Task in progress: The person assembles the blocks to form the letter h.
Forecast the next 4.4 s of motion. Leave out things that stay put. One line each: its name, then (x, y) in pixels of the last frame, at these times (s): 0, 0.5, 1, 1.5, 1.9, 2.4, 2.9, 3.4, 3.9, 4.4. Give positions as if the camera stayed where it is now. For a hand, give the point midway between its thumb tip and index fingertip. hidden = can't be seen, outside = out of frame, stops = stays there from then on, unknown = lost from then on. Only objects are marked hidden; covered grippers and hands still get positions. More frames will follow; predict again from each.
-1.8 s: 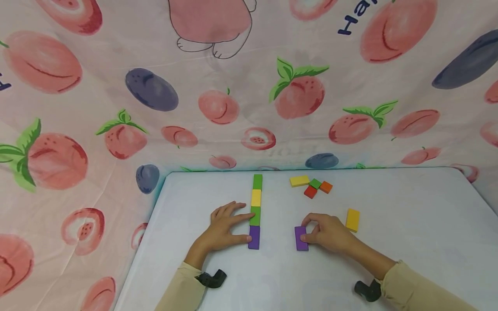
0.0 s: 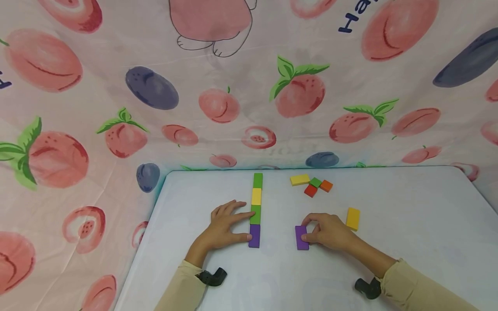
golden yellow rectangular block: (353, 219) (353, 219) (353, 219) (353, 219) (353, 219) (353, 219) (352, 219) (352, 218) (341, 215) (329, 209)
right hand: (302, 233) (303, 233) (303, 234) (304, 231) (321, 215) (348, 208) (354, 216) (352, 216) (341, 210) (330, 202)

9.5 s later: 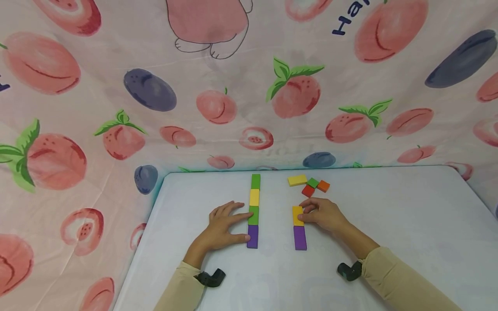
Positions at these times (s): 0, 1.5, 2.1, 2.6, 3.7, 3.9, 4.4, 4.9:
right hand: (300, 212) (300, 212) (299, 211) (302, 202) (302, 176) stops

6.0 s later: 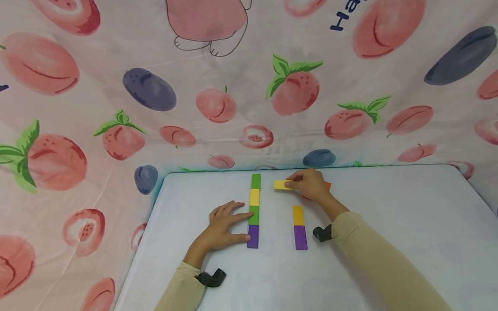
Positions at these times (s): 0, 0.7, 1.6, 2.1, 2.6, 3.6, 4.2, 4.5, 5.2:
light yellow rectangular block: (283, 185) (275, 189) (271, 188) stops
right hand: (288, 182) (278, 185) stops

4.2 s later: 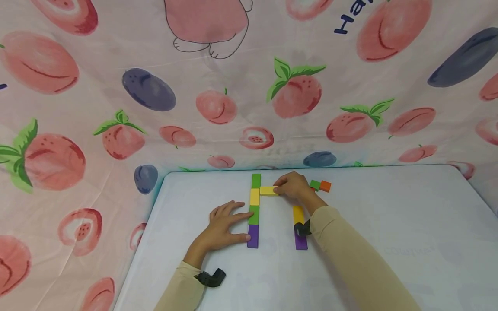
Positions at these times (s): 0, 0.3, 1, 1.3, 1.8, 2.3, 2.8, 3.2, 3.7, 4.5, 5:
right hand: (275, 188) (275, 188) (275, 188) (275, 188) (275, 188) (277, 183) (294, 172) (305, 184) (307, 190) stops

